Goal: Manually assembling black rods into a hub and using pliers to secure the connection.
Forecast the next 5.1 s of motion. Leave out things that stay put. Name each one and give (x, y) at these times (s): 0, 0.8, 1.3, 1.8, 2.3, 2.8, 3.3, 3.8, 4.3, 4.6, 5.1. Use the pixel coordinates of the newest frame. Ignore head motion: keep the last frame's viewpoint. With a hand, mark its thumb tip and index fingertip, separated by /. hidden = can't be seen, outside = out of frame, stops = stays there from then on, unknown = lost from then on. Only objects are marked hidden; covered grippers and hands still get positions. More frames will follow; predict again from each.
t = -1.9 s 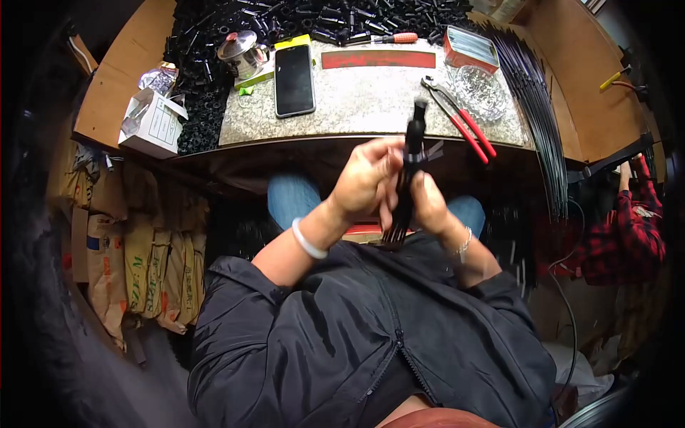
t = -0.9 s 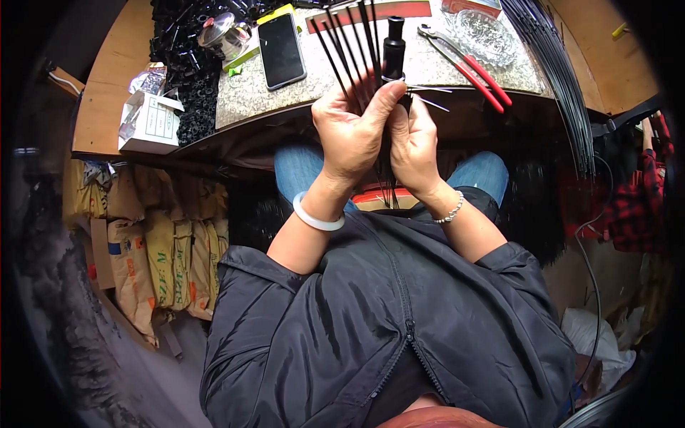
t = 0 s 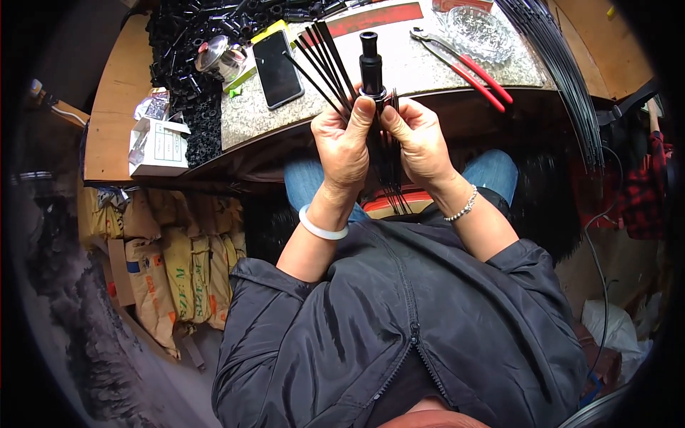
black rod bundle with plastic hub: (375, 118) (377, 125) (367, 125) (364, 125) (364, 128) (361, 130) (361, 128) (363, 129) (348, 120) (341, 122) (337, 126)
left hand: (369, 102)/(369, 83) (388, 110)/(373, 80) (374, 107)/(372, 93) (363, 107)/(359, 95) (360, 111)/(357, 92) (358, 115)/(354, 88) (353, 117)/(355, 84) (353, 123)/(363, 93) (331, 117)/(356, 58) (374, 92)/(385, 84) (371, 95)/(380, 78)
right hand: (383, 111)/(379, 117) (369, 86)/(355, 63) (426, 71)/(405, 58) (376, 139)/(377, 122) (373, 126)/(367, 121) (371, 131)/(367, 124) (375, 125)/(374, 121) (379, 120)/(382, 133) (349, 176)/(353, 162) (366, 185)/(373, 122) (375, 131)/(383, 122)

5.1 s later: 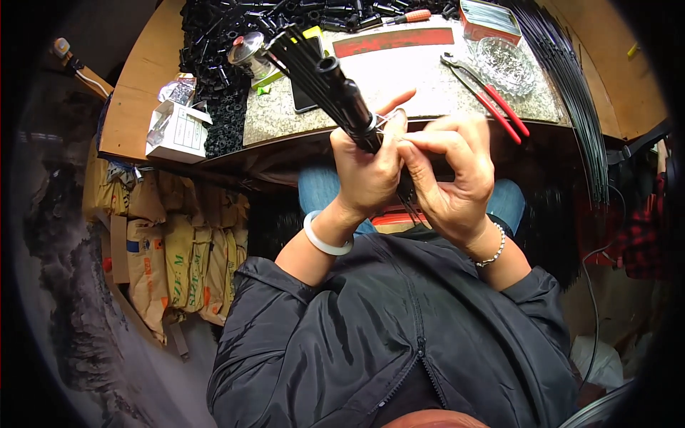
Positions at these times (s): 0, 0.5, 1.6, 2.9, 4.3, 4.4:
black rod bundle with plastic hub: (367, 139) (356, 145) (355, 132) (352, 152) (373, 147) (374, 147)
red-handled pliers: (485, 94) (485, 94) (449, 148) (436, 177) (444, 99) (440, 96)
left hand: (403, 114)/(412, 99) (392, 122)/(398, 100) (380, 115)/(386, 96) (392, 135)/(394, 112) (409, 131)/(416, 126) (411, 137)/(418, 132)
right hand: (403, 149)/(412, 141) (430, 145)/(432, 151) (481, 188)/(485, 159) (470, 212)/(461, 171) (399, 159)/(404, 126) (394, 159)/(398, 128)

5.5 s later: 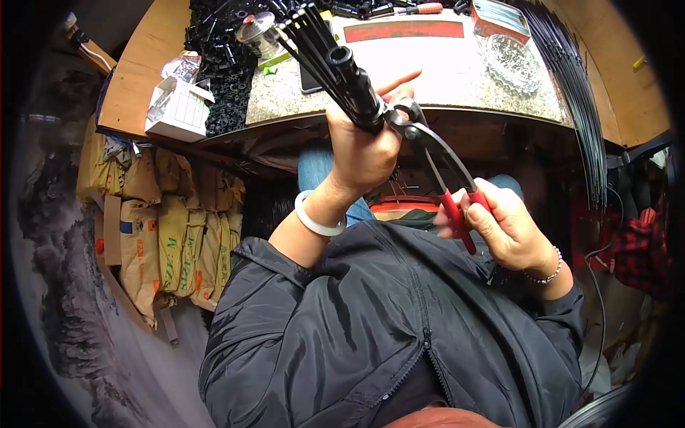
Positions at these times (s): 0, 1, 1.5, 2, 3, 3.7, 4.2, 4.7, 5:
black rod bundle with plastic hub: (370, 122) (392, 129) (348, 108) (362, 109) (379, 128) (379, 127) (385, 127) (365, 121) (363, 132)
red-handled pliers: (442, 171) (462, 69) (471, 126) (466, 124) (456, 199) (448, 194) (454, 165) (488, 107) (508, 53)
left hand: (402, 98)/(412, 68) (432, 107)/(438, 87) (382, 80)/(389, 65) (395, 83)/(400, 68) (420, 104)/(432, 85) (419, 106)/(429, 88) (424, 109)/(434, 89) (408, 103)/(415, 83) (406, 111)/(415, 94)
right hand: (466, 207)/(457, 217) (420, 155)/(435, 109) (491, 157)/(494, 132) (495, 154)/(509, 142) (487, 267)/(458, 222) (472, 259)/(451, 210) (479, 203)/(456, 173) (496, 127)/(499, 127) (524, 70)/(533, 69)

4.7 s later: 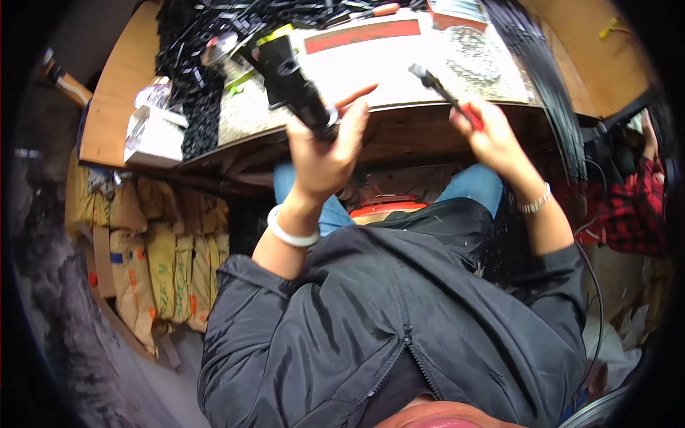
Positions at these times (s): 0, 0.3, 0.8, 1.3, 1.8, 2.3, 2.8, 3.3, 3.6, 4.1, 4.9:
black rod bundle with plastic hub: (324, 128) (322, 140) (331, 127) (359, 131) (359, 140) (348, 137) (338, 132) (344, 136) stops
red-handled pliers: (449, 98) (469, 43) (475, 33) (483, 64) (447, 204) (434, 215) (415, 169) (428, 165) (420, 164) (453, 123) (406, 215)
left hand: (363, 105)/(369, 86) (361, 114)/(369, 96) (368, 104)/(377, 86) (403, 111)/(411, 97) (404, 118)/(411, 109) (399, 124)/(403, 122) (378, 115)/(378, 104) (378, 124)/(376, 108) (377, 109)/(376, 107) (392, 116)/(399, 119) (381, 115)/(388, 118)
right hand: (460, 117)/(463, 117) (486, 58)/(496, 55) (486, 46)/(498, 49) (450, 56)/(452, 98) (408, 120)/(422, 111) (400, 134)/(418, 122) (434, 198)/(407, 175) (442, 189)/(428, 190) (424, 189)/(444, 205) (404, 130)/(407, 114) (372, 147)/(381, 124)

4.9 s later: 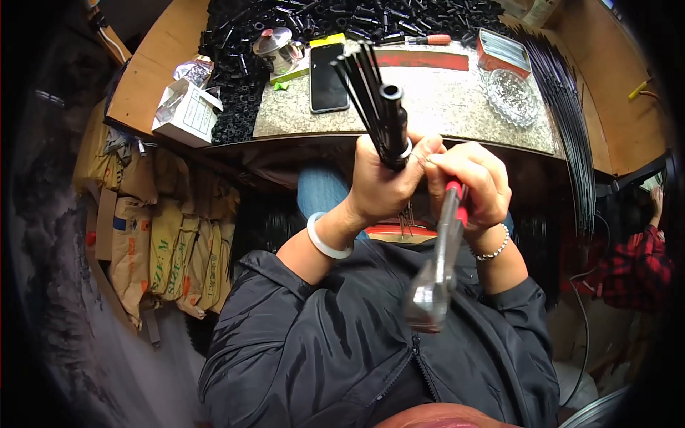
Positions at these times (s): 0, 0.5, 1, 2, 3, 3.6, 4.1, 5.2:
black rod bundle with plastic hub: (395, 158) (393, 158) (387, 152) (372, 141) (365, 129) (364, 133) (291, 111) (449, 172)
red-handled pliers: (444, 241) (430, 239) (472, 94) (449, 165) (445, 157) (447, 157) (445, 113) (456, 109)
left hand: (434, 145)/(438, 148) (437, 152)/(437, 111) (426, 147)/(435, 120) (405, 128)/(414, 104) (399, 108)/(406, 87) (390, 114)/(406, 88) (325, 79)/(339, 57) (473, 151)/(481, 122)
right hand: (424, 173)/(438, 155) (410, 178)/(424, 149) (411, 145)/(413, 133) (471, 200)/(464, 186) (461, 183)/(475, 180) (462, 185)/(474, 180) (459, 127)/(463, 105) (402, 206)/(413, 187)

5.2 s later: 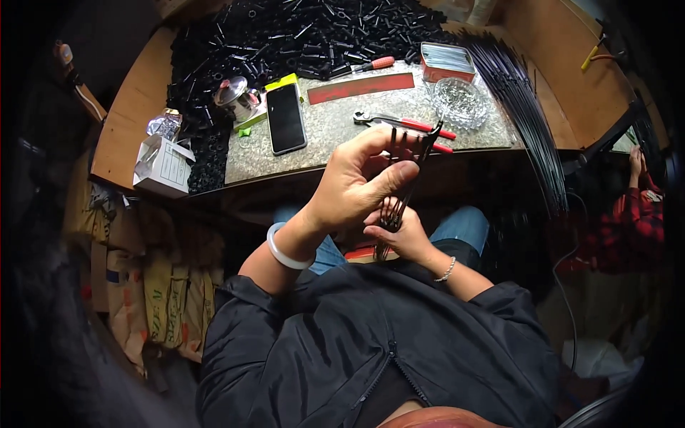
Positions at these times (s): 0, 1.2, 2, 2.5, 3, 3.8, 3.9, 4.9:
black rod bundle with plastic hub: (400, 190) (463, 250) (426, 217) (412, 207) (402, 208) (406, 208) (405, 208) (405, 202)
left hand: (407, 169)/(415, 139) (382, 179)/(386, 166) (402, 174)/(398, 160) (398, 170)/(397, 156) (397, 168)/(393, 154) (403, 169)/(399, 155) (401, 169)/(398, 155) (221, 147)/(219, 143)
right hand: (368, 229)/(375, 210) (561, 250)/(535, 230) (469, 213)/(424, 171) (450, 197)/(408, 165) (439, 197)/(404, 170) (445, 188)/(413, 165) (439, 188)/(412, 165) (440, 176)/(443, 160)

